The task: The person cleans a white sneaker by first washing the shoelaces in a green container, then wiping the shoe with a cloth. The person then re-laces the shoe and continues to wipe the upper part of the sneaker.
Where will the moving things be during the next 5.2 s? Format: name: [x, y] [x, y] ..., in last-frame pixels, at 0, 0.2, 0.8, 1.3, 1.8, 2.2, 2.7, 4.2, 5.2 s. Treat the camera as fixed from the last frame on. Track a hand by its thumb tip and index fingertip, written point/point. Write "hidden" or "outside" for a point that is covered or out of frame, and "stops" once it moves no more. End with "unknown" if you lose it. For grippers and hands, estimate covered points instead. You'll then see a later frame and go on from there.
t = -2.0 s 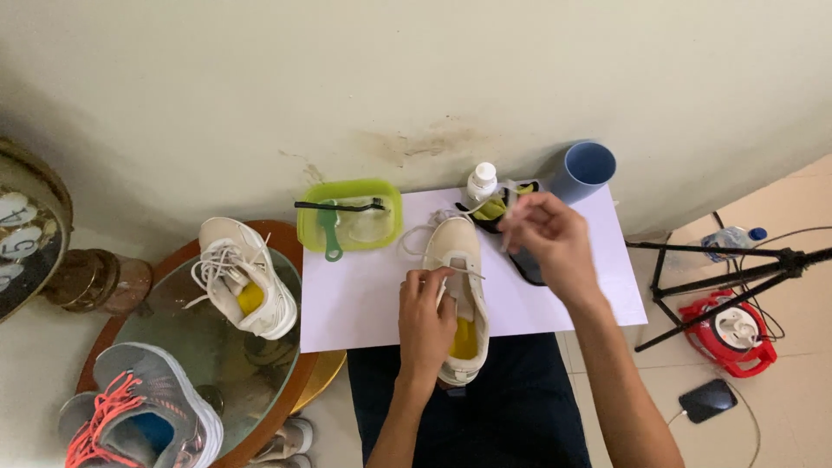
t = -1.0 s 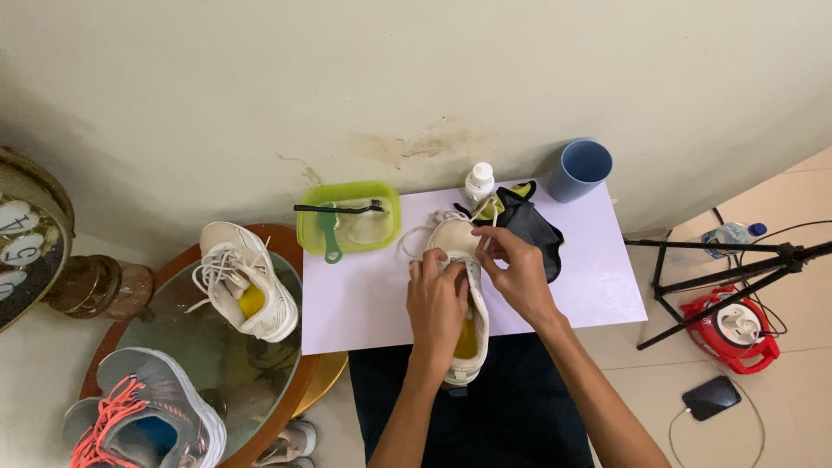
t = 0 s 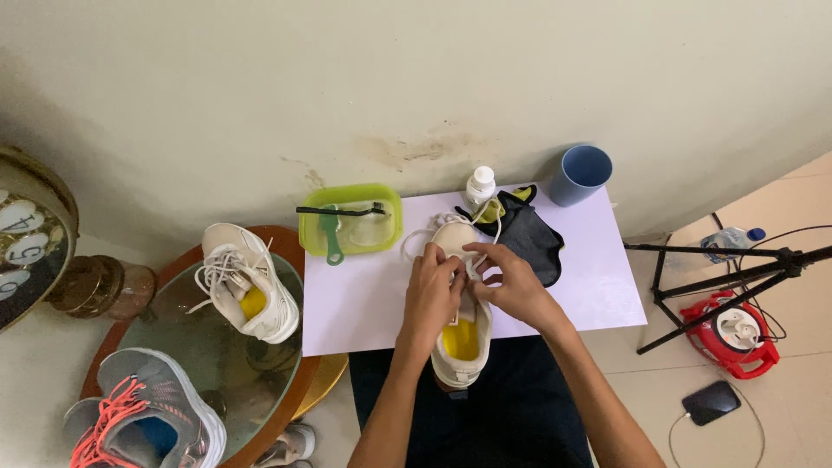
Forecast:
white shoelace: [465, 260] [465, 260] [463, 262] [458, 251] [460, 248] [459, 249] [456, 249] [461, 239] [455, 256]
left hand: [461, 275]/[459, 277] [459, 274]/[460, 276] [455, 273]/[458, 271] [456, 258]/[452, 257] [455, 248]/[454, 249] [455, 259]/[455, 245] [453, 260]/[440, 253] [470, 239]/[475, 243] [439, 240]/[448, 237]
right hand: [474, 287]/[468, 247] [474, 283]/[471, 248] [479, 275]/[469, 262] [463, 261]/[456, 248] [458, 259]/[452, 246] [459, 251]/[454, 240] [457, 255]/[452, 241] [439, 283]/[454, 236] [463, 257]/[457, 250]

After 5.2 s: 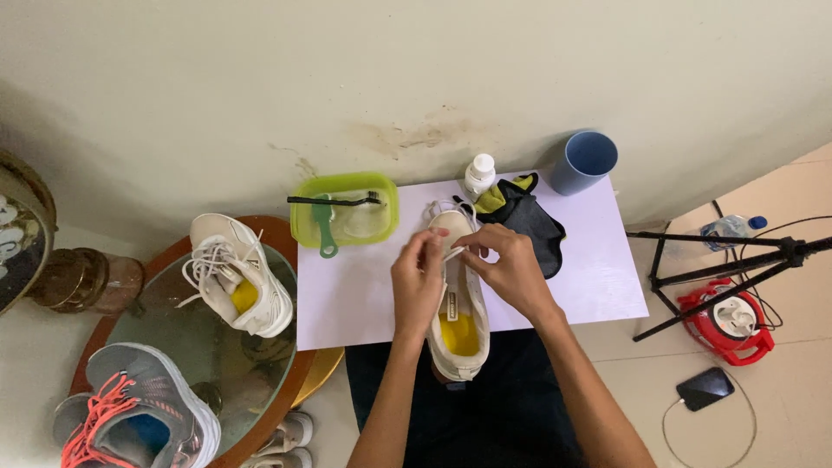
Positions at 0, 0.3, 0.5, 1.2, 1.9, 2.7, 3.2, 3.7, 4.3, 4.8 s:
white shoelace: [454, 252] [455, 252] [456, 252] [456, 257] [457, 253] [449, 251] [453, 254] [457, 257] [447, 273] [418, 249]
dark grey and yellow-green cloth: [524, 222] [524, 222] [514, 215] [475, 221] [440, 240] [443, 237] [440, 239] [441, 236] [440, 234] [447, 229]
left hand: [437, 236]/[446, 232] [460, 263]/[462, 253] [460, 253]/[466, 258] [461, 257]/[467, 258] [466, 252]/[464, 264] [458, 251]/[459, 268] [463, 253]/[458, 270] [468, 255]/[468, 267] [468, 262]/[479, 278] [422, 232]/[438, 250]
right hand: [462, 254]/[455, 246] [463, 255]/[456, 242] [508, 227]/[508, 206] [494, 239]/[483, 175] [478, 283]/[462, 236] [457, 291]/[466, 231] [427, 298]/[471, 225] [425, 291]/[464, 227] [426, 277]/[459, 224] [431, 283]/[446, 219]

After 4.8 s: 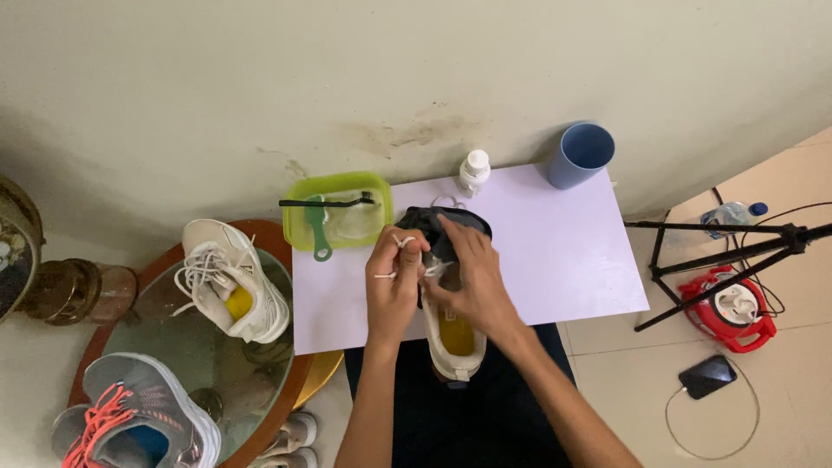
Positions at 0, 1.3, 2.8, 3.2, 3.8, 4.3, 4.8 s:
white shoelace: [408, 254] [437, 253] [437, 270] [443, 272] [442, 253] [432, 241] [459, 246]
dark grey and yellow-green cloth: [439, 230] [429, 230] [423, 238] [422, 239] [429, 232] [428, 230] [421, 233]
left hand: [412, 236]/[429, 253] [443, 246]/[441, 260] [448, 273]/[436, 299] [449, 284]/[455, 304] [429, 235]/[444, 261] [436, 242]/[432, 257] [471, 234]/[477, 256]
right hand: [426, 284]/[438, 219] [438, 302]/[431, 272] [430, 275]/[427, 262] [426, 276]/[425, 257] [447, 271]/[434, 253] [451, 272]/[428, 255] [441, 275]/[440, 259]

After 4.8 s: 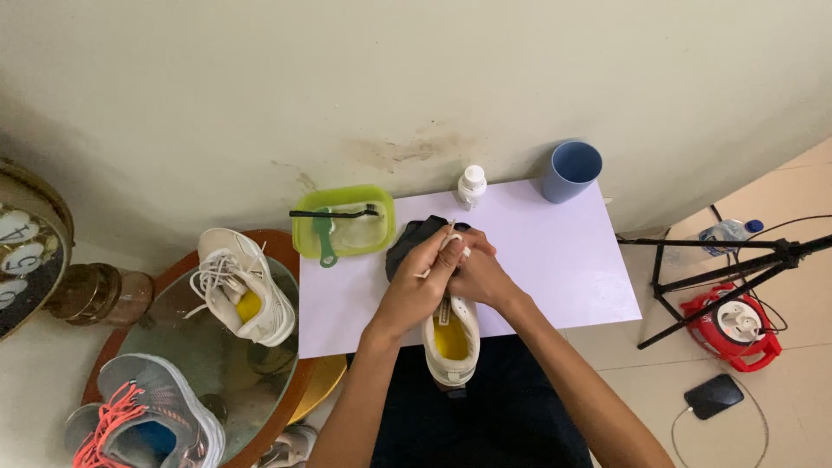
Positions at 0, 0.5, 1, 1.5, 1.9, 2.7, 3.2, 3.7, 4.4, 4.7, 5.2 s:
white shoelace: [450, 244] [436, 249] [457, 246] [462, 240] [452, 246] [435, 260] [424, 243] [438, 258] [449, 249] [456, 257] [438, 261]
left hand: [460, 233]/[466, 254] [439, 250]/[432, 260] [457, 259]/[441, 252] [476, 235]/[470, 235] [459, 246]/[463, 262] [437, 250]/[444, 277] [419, 225]/[445, 222] [436, 283]/[433, 268] [454, 245]/[456, 257] [462, 254]/[468, 255] [443, 262]/[446, 247]
right hand: [439, 280]/[438, 266] [441, 281]/[429, 263] [436, 283]/[438, 271] [443, 282]/[443, 267] [429, 291]/[437, 257] [429, 282]/[425, 258] [435, 279]/[427, 263] [437, 280]/[426, 263] [434, 275]/[431, 262] [426, 280]/[421, 261] [415, 278]/[416, 253]

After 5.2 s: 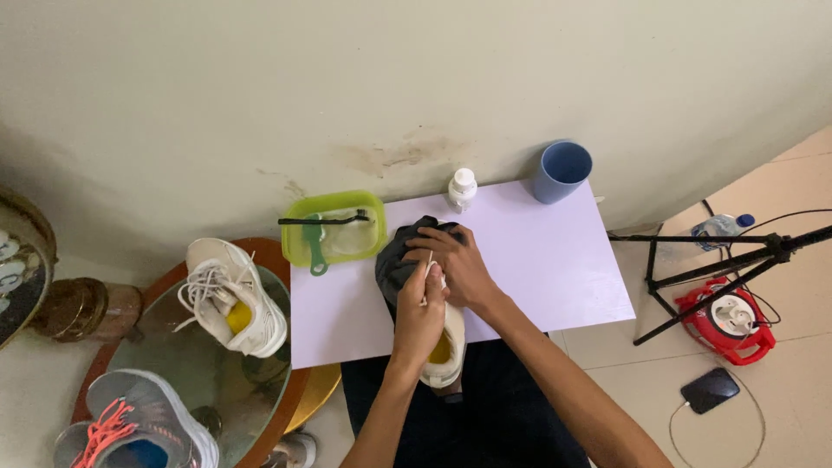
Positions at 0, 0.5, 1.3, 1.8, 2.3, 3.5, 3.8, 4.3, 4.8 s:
dark grey and yellow-green cloth: [413, 251] [415, 254] [438, 235] [497, 220] [515, 267] stops
left hand: [435, 270]/[439, 254] [433, 270]/[430, 259] [428, 267]/[425, 254] [420, 264]/[438, 276] [421, 267]/[438, 275] [436, 274]/[429, 264] stops
right hand: [408, 285]/[410, 260] [452, 279]/[426, 246] [455, 192]/[450, 181] [527, 161]/[517, 149] [454, 209]/[459, 236] [438, 202]/[453, 218] [425, 211]/[446, 222] [427, 211]/[444, 219] [437, 209]/[448, 222]

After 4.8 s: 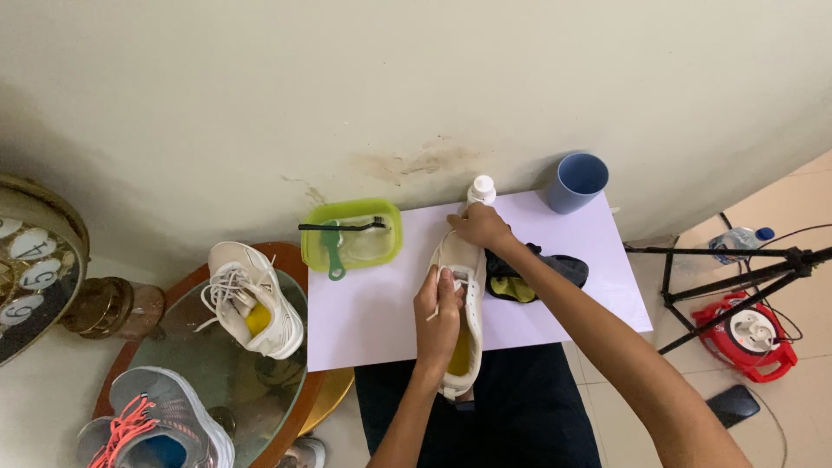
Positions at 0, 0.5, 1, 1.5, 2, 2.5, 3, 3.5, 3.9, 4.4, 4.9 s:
white shoelace: [441, 263] [438, 264] [437, 267] [437, 271] [436, 269] [432, 270] [420, 278] [422, 266] [442, 258] [443, 266] [430, 272]
dark grey and yellow-green cloth: [530, 273] [530, 273] [526, 276] [452, 236] [441, 242] [442, 243] [438, 241] [444, 242] [442, 240] [448, 242] [455, 240]
left hand: [448, 271]/[445, 265] [444, 266]/[437, 258] [442, 262]/[433, 257] [447, 264]/[446, 249] [443, 265]/[458, 275] [442, 261]/[441, 247] [426, 273]/[444, 283] [428, 251]/[438, 273] [451, 247]/[461, 266] [452, 257]/[468, 273] [432, 262]/[446, 284]
right hand: [451, 217]/[462, 230] [483, 239]/[465, 217] [523, 280]/[515, 255] [463, 260]/[450, 219] [439, 245]/[434, 267] [446, 248]/[440, 267] [442, 250]/[432, 263] [474, 285]/[424, 260] [462, 303]/[449, 277] [460, 295]/[442, 269] [463, 301]/[434, 263]

